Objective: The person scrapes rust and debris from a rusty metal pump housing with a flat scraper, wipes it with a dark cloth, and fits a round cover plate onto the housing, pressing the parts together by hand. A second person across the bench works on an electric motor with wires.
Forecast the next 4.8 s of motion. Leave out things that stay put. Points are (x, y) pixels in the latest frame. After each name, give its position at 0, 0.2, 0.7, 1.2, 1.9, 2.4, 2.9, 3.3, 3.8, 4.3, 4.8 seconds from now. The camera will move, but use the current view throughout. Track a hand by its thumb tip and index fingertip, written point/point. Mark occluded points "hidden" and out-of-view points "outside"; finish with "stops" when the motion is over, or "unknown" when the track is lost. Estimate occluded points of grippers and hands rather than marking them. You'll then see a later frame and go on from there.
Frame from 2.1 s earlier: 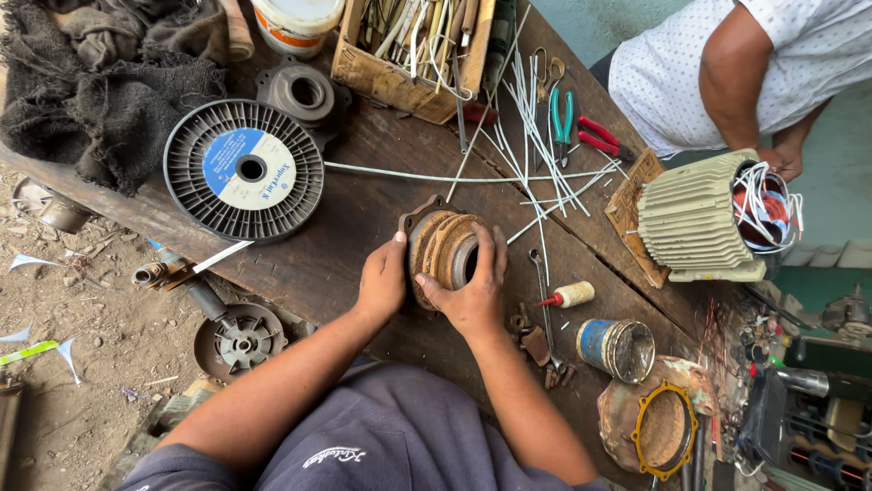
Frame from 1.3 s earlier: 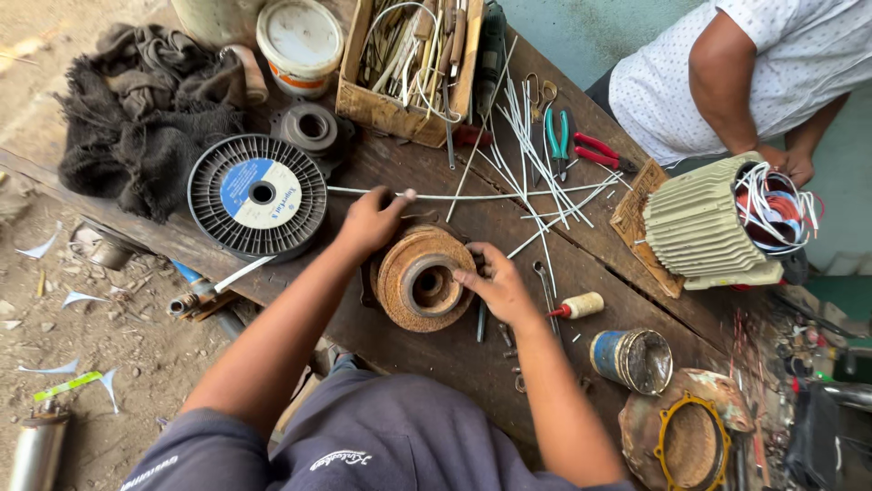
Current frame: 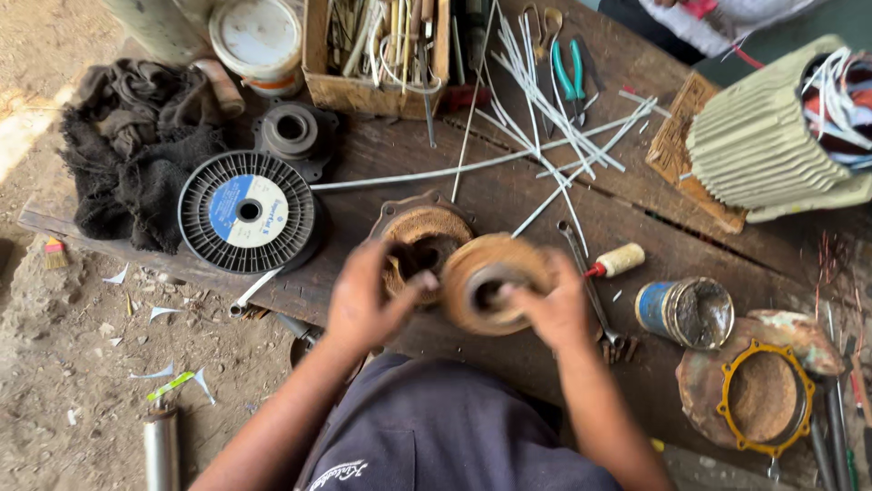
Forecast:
rusty flanged pump housing: (420, 248) (427, 252) (406, 255) (404, 258) (403, 258) (448, 248) (431, 265) stops
round rusty impeller disc: (495, 284) (560, 256) (503, 200) (488, 177) stops
flat metal scraper: (505, 280) (505, 280) (505, 280) (505, 280) (514, 283) (556, 273) (525, 280) (496, 236) (501, 228) (492, 240) (496, 235)
left hand: (427, 281)/(395, 247) (400, 240)/(368, 204) (382, 233)/(366, 231) (382, 215)/(369, 207) (405, 200)/(385, 209) (425, 200)/(409, 225) (396, 237)/(398, 245) (418, 238)/(400, 229) stops
right hand: (510, 288)/(531, 254) (566, 254)/(593, 231) (502, 181)/(507, 169) (505, 197)/(532, 176) (519, 291)/(504, 273) (553, 274)/(551, 268) (529, 278)/(528, 272) (492, 235)/(494, 232) stops

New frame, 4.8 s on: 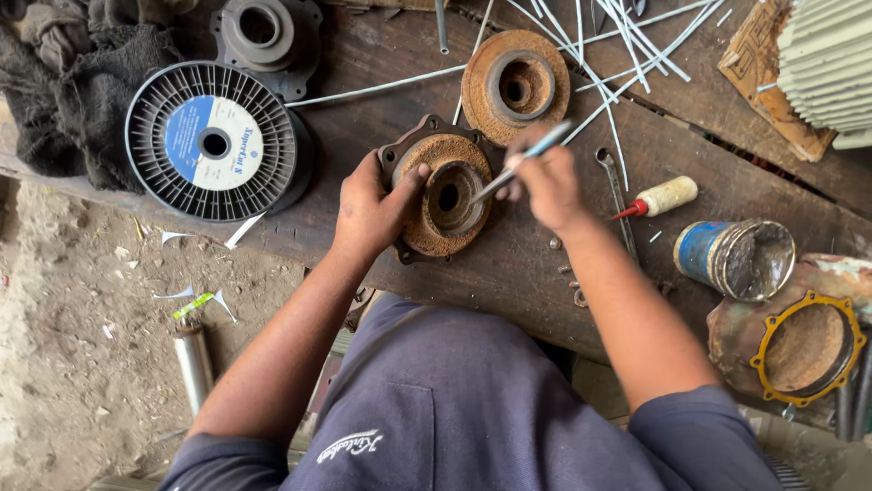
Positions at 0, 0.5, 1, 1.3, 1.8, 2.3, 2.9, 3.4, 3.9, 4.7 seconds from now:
rusty flanged pump housing: (440, 192) (441, 193) (434, 219) (429, 213) (415, 199) (421, 198) (427, 201) (433, 207) (431, 205) (422, 200)
flat metal scraper: (520, 162) (558, 165) (546, 264) (529, 257) (499, 236) (468, 240) (453, 248) (444, 257) (439, 255) (426, 254)
left hand: (423, 168)/(404, 162) (467, 143)/(419, 113) (448, 164)/(411, 156) (418, 157)/(402, 136) (364, 168)/(356, 147) (373, 182)/(358, 153) (381, 196)/(361, 165) (388, 204)/(361, 170) (385, 201)/(361, 169) (375, 195)/(353, 164)
right hand: (515, 159)/(513, 159) (565, 157)/(554, 159) (538, 264)/(544, 255) (523, 255)/(528, 245) (502, 234)/(504, 225) (479, 248)/(472, 230) (503, 257)/(453, 244) (490, 266)/(443, 251) (474, 268)/(443, 251) (455, 266)/(429, 247)

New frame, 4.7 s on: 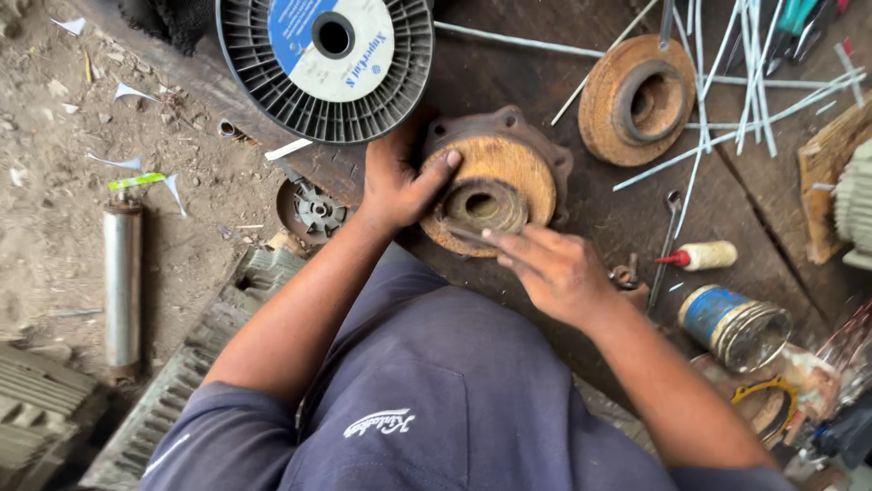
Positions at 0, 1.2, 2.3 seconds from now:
right hand: (510, 264)/(495, 238) (490, 261)/(486, 232) (482, 254)/(476, 226)

